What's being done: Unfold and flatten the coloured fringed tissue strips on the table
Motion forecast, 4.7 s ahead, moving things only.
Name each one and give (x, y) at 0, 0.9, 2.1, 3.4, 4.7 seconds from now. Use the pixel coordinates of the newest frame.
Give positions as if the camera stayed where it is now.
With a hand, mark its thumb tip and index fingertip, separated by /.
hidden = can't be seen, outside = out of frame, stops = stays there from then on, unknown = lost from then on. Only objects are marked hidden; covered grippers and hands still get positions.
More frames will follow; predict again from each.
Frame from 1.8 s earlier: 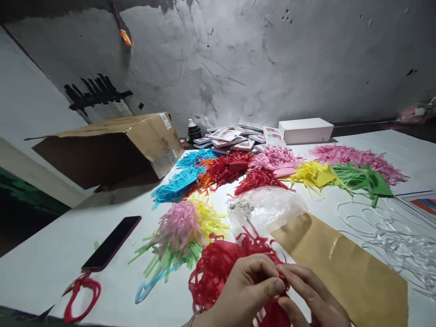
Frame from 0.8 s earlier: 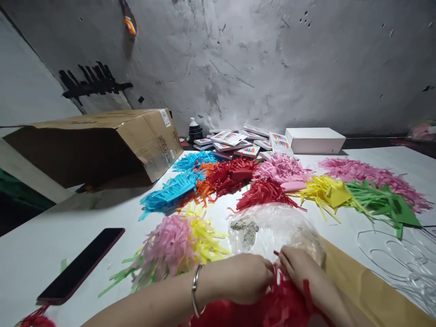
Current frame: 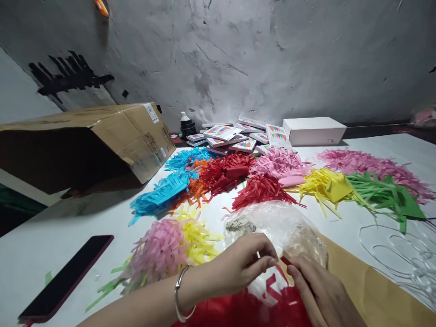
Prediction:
red fringed tissue strip: (255, 307) outside outside (240, 326) outside
left hand: (274, 260)/(275, 266) outside outside outside outside
right hand: (289, 270)/(283, 279) outside outside outside outside

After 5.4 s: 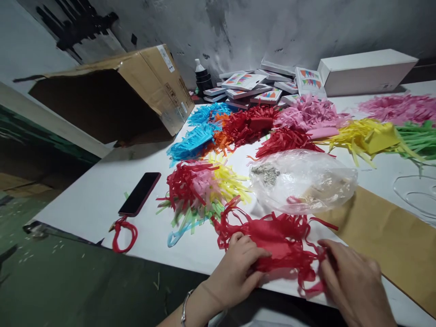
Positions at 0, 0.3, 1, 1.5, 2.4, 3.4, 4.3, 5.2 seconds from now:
red fringed tissue strip: (271, 242) (271, 241) (271, 246) (272, 241) (278, 235) (273, 255) (269, 254) (276, 259)
left hand: (260, 272)/(271, 262) (259, 269)/(267, 267) (261, 279)/(258, 249) (265, 256)/(270, 259) (256, 222)/(269, 216) (264, 259)/(260, 266) (258, 246)/(256, 251) (259, 254)/(258, 259)
right hand: (326, 253)/(321, 244) (314, 269)/(307, 256) (287, 276)/(282, 273) (293, 258)/(286, 259) (286, 261)/(278, 253) (288, 264)/(284, 267) (281, 268)/(273, 263) (295, 255)/(294, 258)

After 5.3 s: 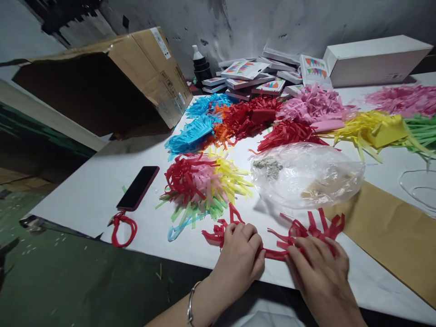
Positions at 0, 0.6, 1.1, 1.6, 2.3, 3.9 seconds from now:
red fringed tissue strip: (275, 253) (273, 255) (281, 258) (287, 254) (296, 266) (308, 213)
left hand: (260, 248)/(261, 251) (271, 253)/(268, 257) (268, 251)/(268, 257) (275, 249)/(274, 257) (297, 304)/(287, 291) (292, 159)/(294, 164)
right hand: (290, 253)/(285, 249) (285, 262)/(278, 266) (298, 256)/(294, 259) (324, 255)/(318, 246) (318, 317)/(287, 287) (324, 180)/(309, 193)

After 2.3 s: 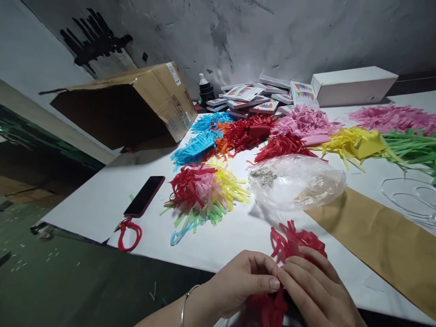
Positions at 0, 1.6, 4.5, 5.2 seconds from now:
red fringed tissue strip: (286, 263) (295, 220) (188, 186) (188, 186)
stack of orange fringed tissue: (222, 145) (222, 145) (218, 131) (191, 102)
left hand: (282, 287)/(277, 284) (280, 168)/(283, 172) (231, 149)/(230, 143) (178, 60)/(180, 76)
right hand: (298, 297)/(276, 276) (304, 184)/(295, 197) (230, 149)/(232, 143) (243, 153)/(243, 149)

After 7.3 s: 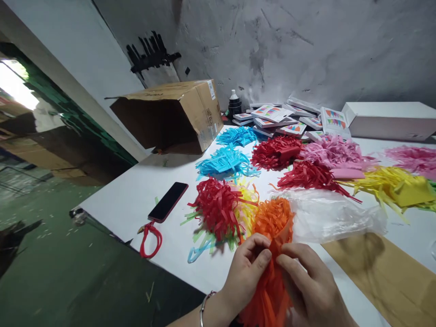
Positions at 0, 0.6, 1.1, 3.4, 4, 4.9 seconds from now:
stack of orange fringed tissue: (272, 254) (276, 255) (275, 256) (256, 163) stops
orange fringed tissue strip: hidden hidden hidden (319, 257) outside outside
left hand: (272, 250)/(271, 251) (282, 260)/(277, 255) (275, 253)/(278, 261) (328, 267)/(331, 267) (352, 293)/(316, 291) outside
right hand: (288, 269)/(277, 261) (286, 263)/(285, 269) (290, 263)/(286, 242) (353, 277)/(335, 251) outside unknown

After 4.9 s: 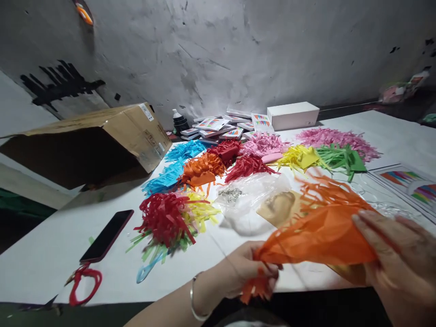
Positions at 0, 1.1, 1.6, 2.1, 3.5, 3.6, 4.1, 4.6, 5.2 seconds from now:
orange fringed tissue strip: (320, 234) (249, 249) (251, 250) (249, 249) (246, 253) (245, 253) (245, 259) stops
left hand: (277, 275)/(278, 271) (240, 277)/(243, 273) (242, 275)/(242, 275) (238, 268)/(244, 272) (238, 247)/(242, 244) (237, 249)/(242, 252) (229, 244)/(230, 250) (236, 249)/(237, 247) (234, 259)/(236, 257)

